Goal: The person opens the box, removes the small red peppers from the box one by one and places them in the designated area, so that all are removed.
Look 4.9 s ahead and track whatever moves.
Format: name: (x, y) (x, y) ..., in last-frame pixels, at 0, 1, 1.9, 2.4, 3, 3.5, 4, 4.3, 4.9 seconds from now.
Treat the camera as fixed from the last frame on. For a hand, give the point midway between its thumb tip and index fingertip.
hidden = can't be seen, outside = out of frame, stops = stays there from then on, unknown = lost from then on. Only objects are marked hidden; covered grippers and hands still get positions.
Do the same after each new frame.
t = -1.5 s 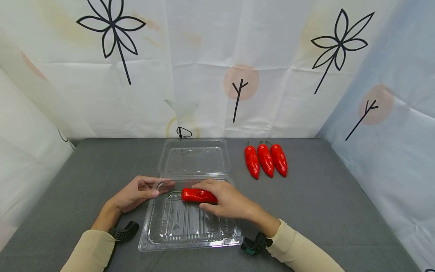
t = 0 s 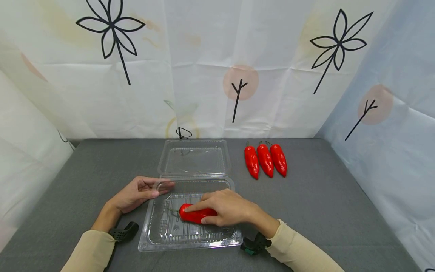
red pepper: (199, 215) (198, 200) (200, 191) (203, 186) (212, 180) (224, 170) (238, 160) (249, 156) (270, 148)
right hand: (191, 218) (194, 202) (198, 194) (202, 189) (211, 183) (224, 171) (239, 161) (249, 155) (270, 146)

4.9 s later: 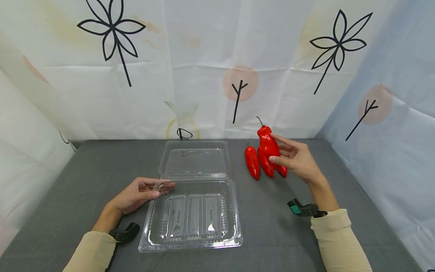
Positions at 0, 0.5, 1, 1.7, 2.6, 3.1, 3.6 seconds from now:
red pepper: (270, 148) (278, 148) (292, 152) (297, 158) (293, 157) stops
right hand: (270, 147) (279, 145) (292, 149) (298, 156) stops

